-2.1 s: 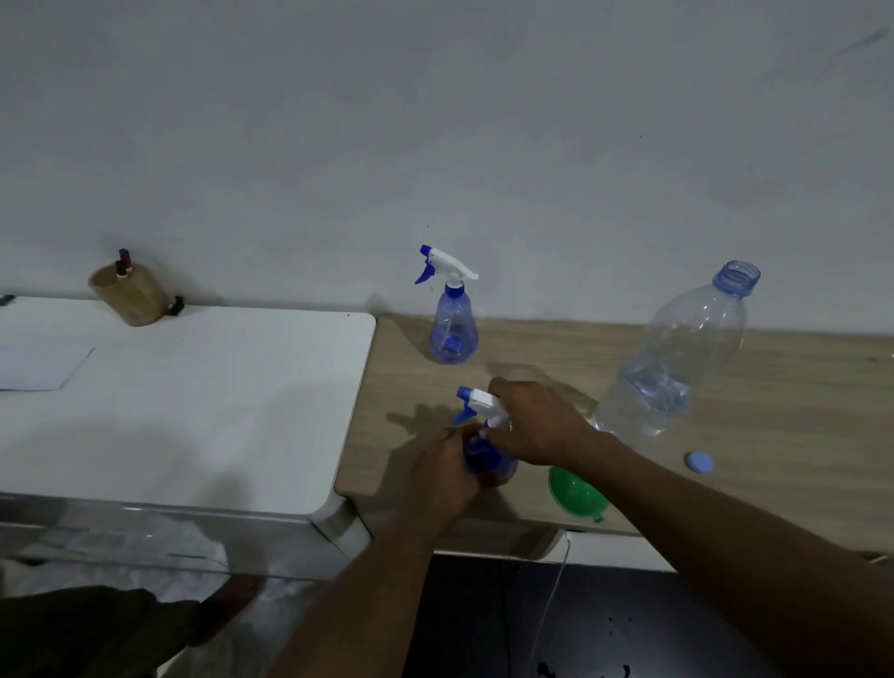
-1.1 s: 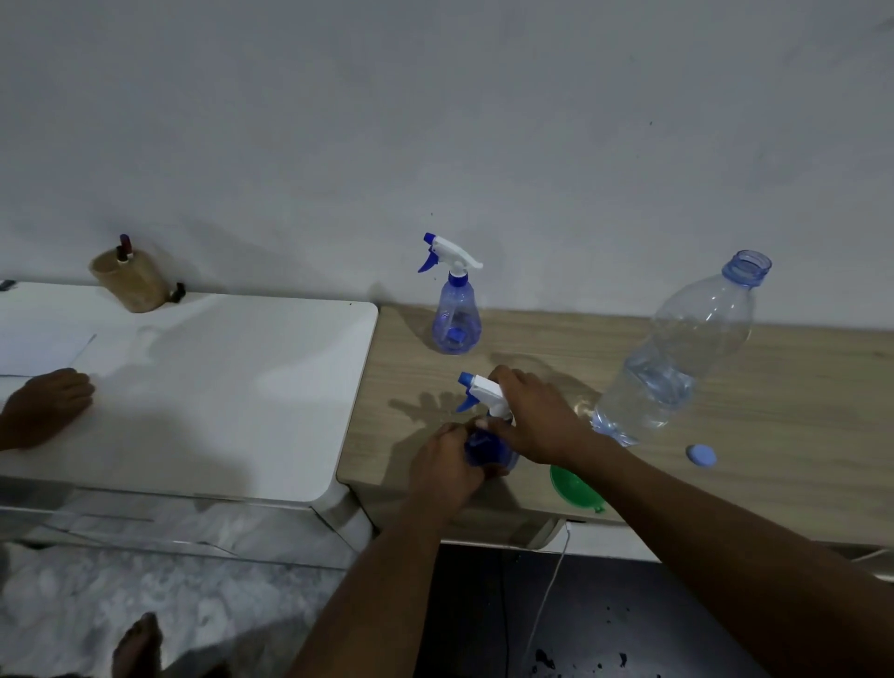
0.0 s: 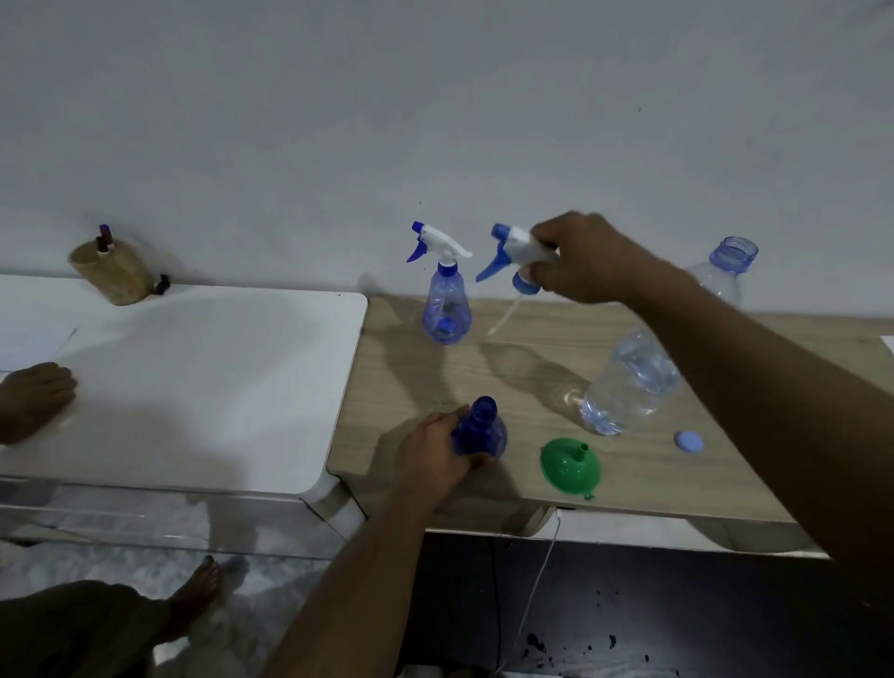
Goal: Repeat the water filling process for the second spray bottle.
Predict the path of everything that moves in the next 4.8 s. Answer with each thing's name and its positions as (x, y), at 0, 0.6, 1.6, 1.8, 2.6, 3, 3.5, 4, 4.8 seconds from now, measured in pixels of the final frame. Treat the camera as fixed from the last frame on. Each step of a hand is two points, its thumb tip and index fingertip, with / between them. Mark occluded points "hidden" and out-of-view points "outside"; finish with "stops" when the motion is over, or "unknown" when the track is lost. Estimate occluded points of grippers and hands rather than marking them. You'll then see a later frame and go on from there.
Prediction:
white and blue spray head: (517, 246) (513, 402) (546, 430) stops
green plastic funnel: (570, 466) (570, 466) (504, 360) (480, 376) (482, 391) (498, 392) stops
large clear water bottle: (648, 361) (648, 361) (648, 361) (648, 361) (648, 361) (648, 361) (681, 342) (650, 381) (678, 435)
left hand: (493, 453)/(467, 402) (495, 458)/(463, 409) (487, 459)/(469, 415) (489, 460)/(468, 414) (482, 458)/(464, 419) (493, 458)/(467, 418) (506, 461)/(481, 423) stops
right hand: (529, 270)/(532, 263) (530, 421)/(521, 398) (488, 360)/(512, 327) (475, 389)/(505, 363) (478, 433)/(504, 386) (589, 376)/(644, 374) (628, 331)/(682, 312) (606, 376)/(642, 314) (627, 428)/(611, 367)

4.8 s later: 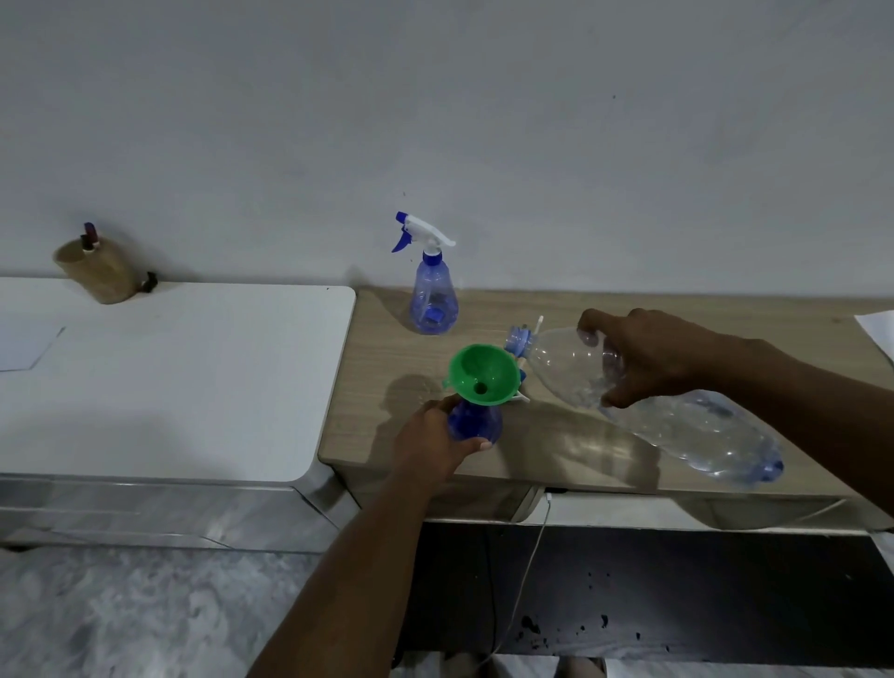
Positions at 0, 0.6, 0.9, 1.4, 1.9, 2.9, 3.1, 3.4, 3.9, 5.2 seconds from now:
green plastic funnel: (483, 375) (483, 375) (483, 375) (483, 375) (483, 375) (483, 375) (483, 375) (483, 375) (474, 366) (547, 438)
large clear water bottle: (647, 400) (653, 402) (654, 400) (656, 400) (649, 397) (619, 311) (613, 303) (614, 295) stops
right hand: (607, 404)/(590, 345) (611, 401)/(591, 347) (610, 402)/(589, 346) (609, 402)/(581, 344) (604, 398)/(576, 342) (590, 313)/(655, 283) (583, 307)/(651, 274) (571, 340)/(631, 307) (486, 399)/(454, 335) (533, 464)/(564, 426)

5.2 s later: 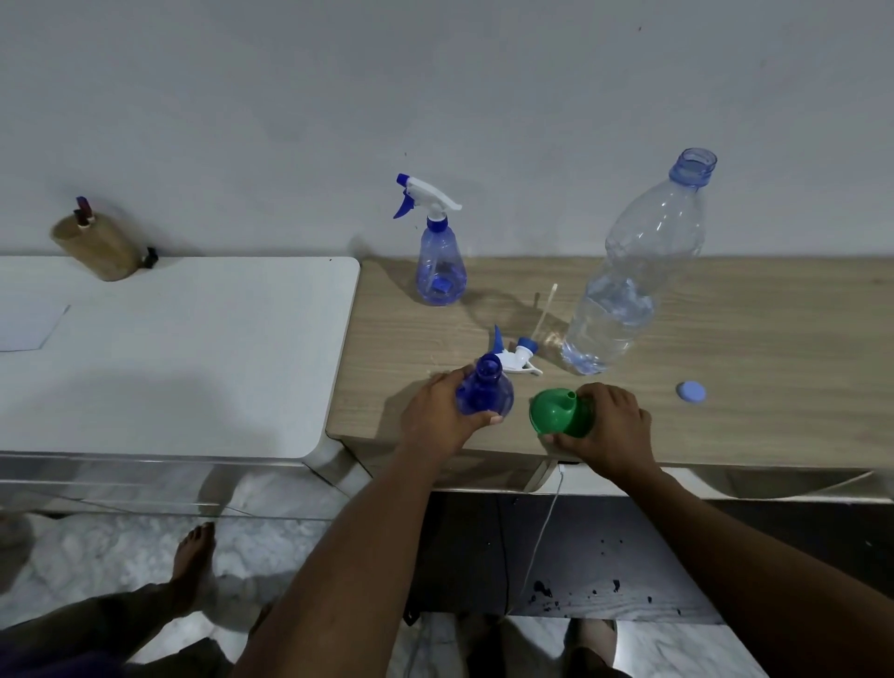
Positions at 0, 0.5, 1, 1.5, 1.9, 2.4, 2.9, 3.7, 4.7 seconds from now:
dark blue round spray bottle: (485, 391) (470, 391) (469, 391) (468, 390) (469, 389) (469, 391) (465, 393) (466, 396) (472, 399)
white and blue spray head: (515, 359) (501, 356) (500, 330) (518, 271) (501, 261) (469, 269) (440, 342) (441, 344) (460, 348)
green plastic funnel: (560, 414) (535, 430) stops
left hand: (503, 419)/(472, 369) (488, 417)/(455, 370) (489, 418)/(453, 370) (491, 417)/(453, 371) (487, 416)/(455, 370) (490, 414)/(456, 368) (481, 414)/(452, 368) (487, 415)/(458, 379) (499, 424)/(470, 389)
right hand: (545, 439)/(578, 400) (522, 382)/(514, 342) (510, 361)/(519, 329) (521, 320)/(524, 296) (503, 311)/(521, 286) (482, 320)/(501, 295) (462, 373)/(470, 343) (456, 372)/(473, 342) (468, 380)/(483, 349)

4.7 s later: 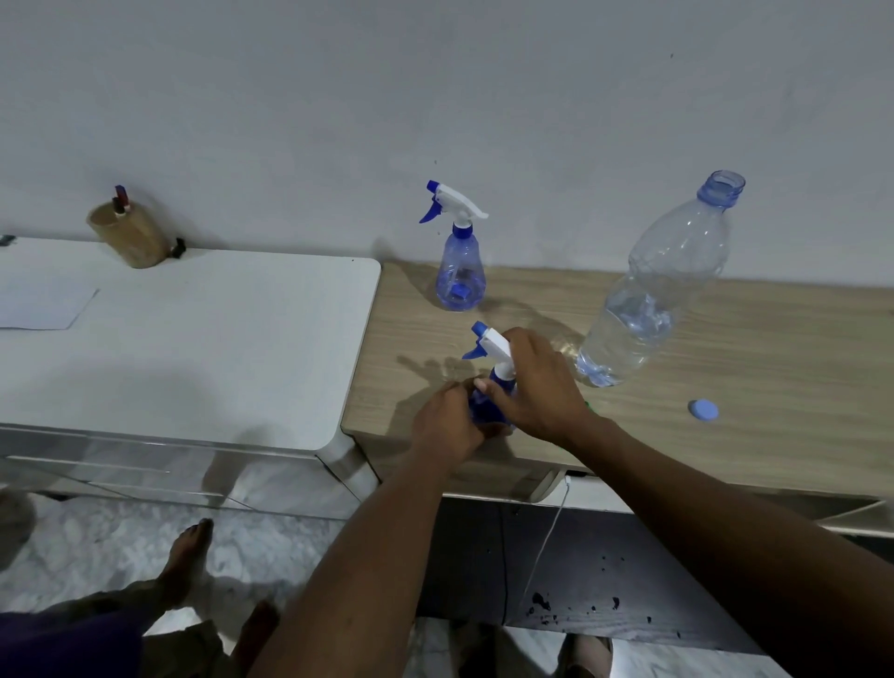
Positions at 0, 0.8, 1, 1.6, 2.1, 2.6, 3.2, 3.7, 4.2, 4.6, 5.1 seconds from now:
dark blue round spray bottle: (487, 403) (491, 407) (490, 405) (493, 408) (494, 406) (493, 407) (490, 405) (508, 427) (544, 499) (548, 498) (538, 483)
white and blue spray head: (494, 345) (498, 350) (498, 347) (490, 353) (492, 351) (494, 348) (494, 348) (517, 346) (534, 389) (532, 389) (526, 376)
left hand: (513, 428)/(485, 393) (515, 430)/(491, 390) (517, 429)/(487, 392) (510, 429)/(487, 379) (508, 429)/(486, 381) (509, 429)/(490, 386) (517, 428)/(491, 386) (522, 453)/(501, 406) (548, 497)/(536, 483) (548, 497)/(538, 486) (536, 481)/(527, 471)
right hand: (487, 383)/(503, 353) (493, 382)/(507, 356) (488, 386)/(507, 353) (493, 386)/(498, 357) (487, 387)/(499, 355) (481, 388)/(504, 352) (489, 384)/(501, 355) (503, 364)/(517, 366) (518, 384)/(510, 409) (516, 383)/(509, 398) (509, 370)/(497, 383)

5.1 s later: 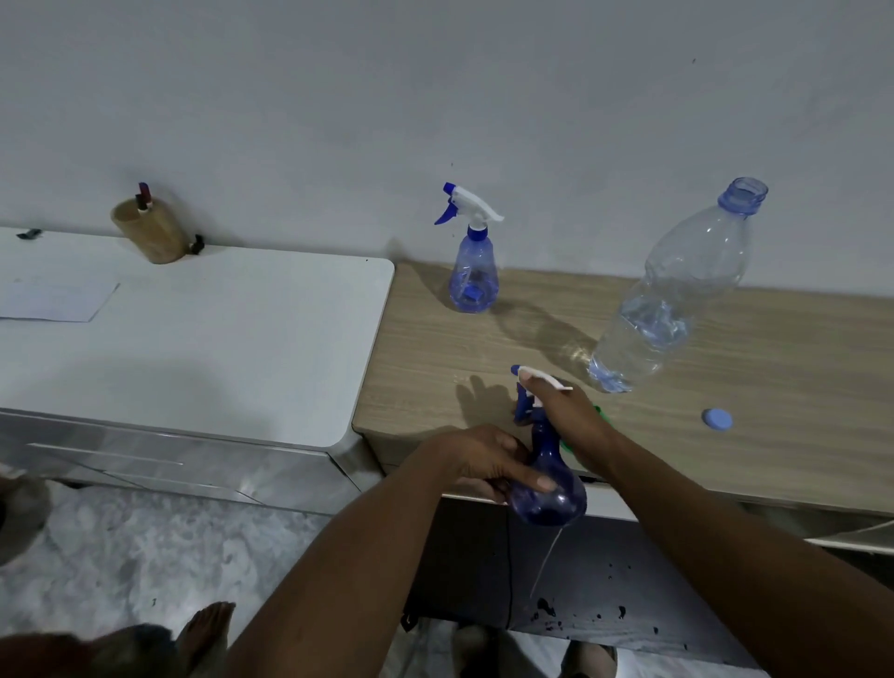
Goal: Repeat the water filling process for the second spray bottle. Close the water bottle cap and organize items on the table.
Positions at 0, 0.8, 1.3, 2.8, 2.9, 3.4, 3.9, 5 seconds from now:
dark blue round spray bottle: (548, 488) (537, 285) stops
white and blue spray head: (538, 380) (544, 226) (536, 229) (552, 232) stops
large clear water bottle: (673, 288) (673, 288) (673, 288) (677, 298) (687, 301) (759, 319) (762, 320) (774, 328)
light blue bottle cap: (717, 418) (717, 418) hidden (728, 423) (740, 426) outside outside outside
left hand: (547, 486)/(537, 475) (561, 334)/(538, 290) (550, 329)/(535, 291) (707, 354)/(659, 295) (722, 359)/(670, 299) (793, 380)/(743, 318) (804, 380)/(738, 317) (819, 384)/(748, 324)
right hand: (522, 373)/(509, 386) (552, 241)/(550, 231) (545, 233)/(545, 231) (725, 427)/(712, 412) (734, 425)/(723, 416) outside (881, 217)/(883, 212) (890, 191)/outside

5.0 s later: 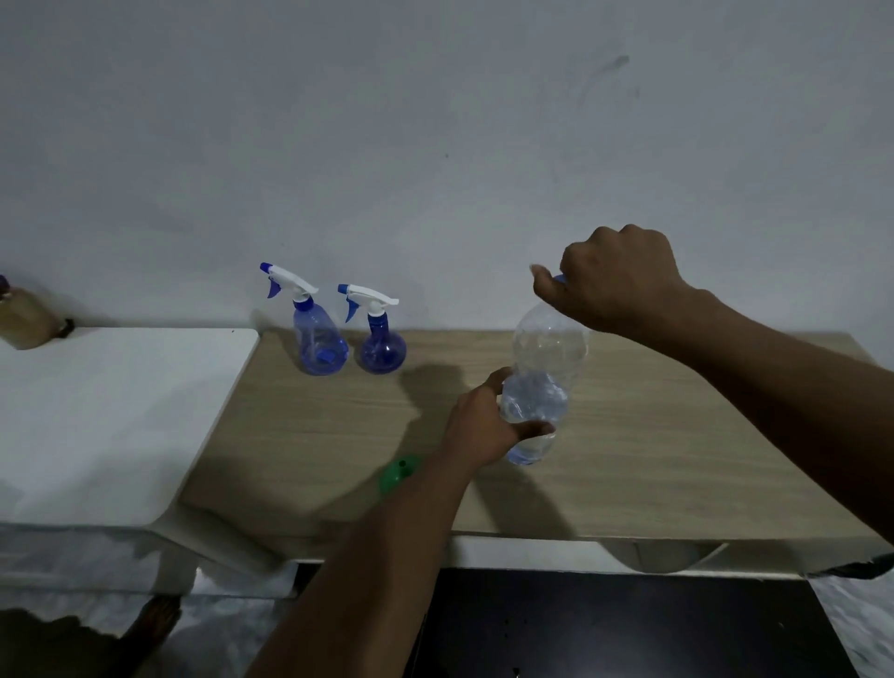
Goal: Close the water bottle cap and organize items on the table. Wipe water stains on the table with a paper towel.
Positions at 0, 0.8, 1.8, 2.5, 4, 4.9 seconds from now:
green plastic funnel: (400, 474) (418, 484) (451, 348) (465, 356) (550, 345) (550, 345)
large clear water bottle: (542, 373) (537, 377) (539, 288) stops
light blue bottle cap: (560, 280) (559, 289) (562, 204) stops
white paper towel: (804, 383) (804, 383) (804, 383) (804, 383) (822, 392) (832, 386)
left hand: (560, 423)/(521, 371) (421, 472)/(409, 441) (444, 340)/(444, 334) (464, 337)/(454, 322) (795, 391)/(792, 402) (797, 383)/(797, 387)
right hand: (536, 260)/(592, 289) (527, 318)/(536, 306) (540, 204)/(549, 226) (570, 258)/(584, 257) (868, 389)/(846, 398) (889, 369)/(839, 381)

